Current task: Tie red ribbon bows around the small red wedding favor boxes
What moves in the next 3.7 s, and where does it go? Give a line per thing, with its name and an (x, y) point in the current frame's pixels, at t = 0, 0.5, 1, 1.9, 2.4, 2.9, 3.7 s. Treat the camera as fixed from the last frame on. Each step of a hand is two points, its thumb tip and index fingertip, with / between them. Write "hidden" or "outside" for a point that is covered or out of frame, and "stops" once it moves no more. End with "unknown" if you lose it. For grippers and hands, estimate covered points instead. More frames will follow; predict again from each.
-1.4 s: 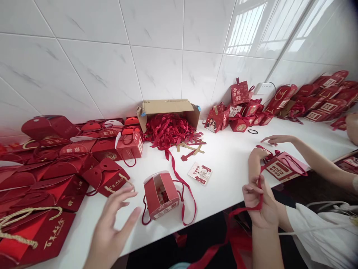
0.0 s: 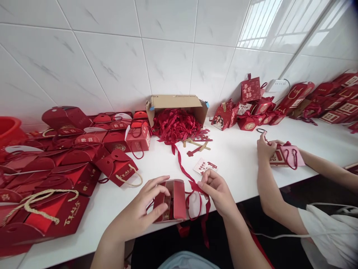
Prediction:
long red satin ribbon: (207, 206) (211, 206) (199, 208) (198, 209) (198, 209) (198, 212) (222, 212)
left hand: (164, 202)/(169, 196) (163, 198)/(175, 195) (163, 194)/(171, 188) (165, 193)/(172, 187) (164, 193)/(172, 186) (175, 195)/(183, 194) (163, 183)/(159, 175)
right hand: (198, 180)/(206, 184) (207, 184)/(214, 188) (198, 197)/(205, 202) (196, 199)/(204, 202) (196, 199)/(204, 203) (190, 194)/(194, 193) (249, 209)/(238, 217)

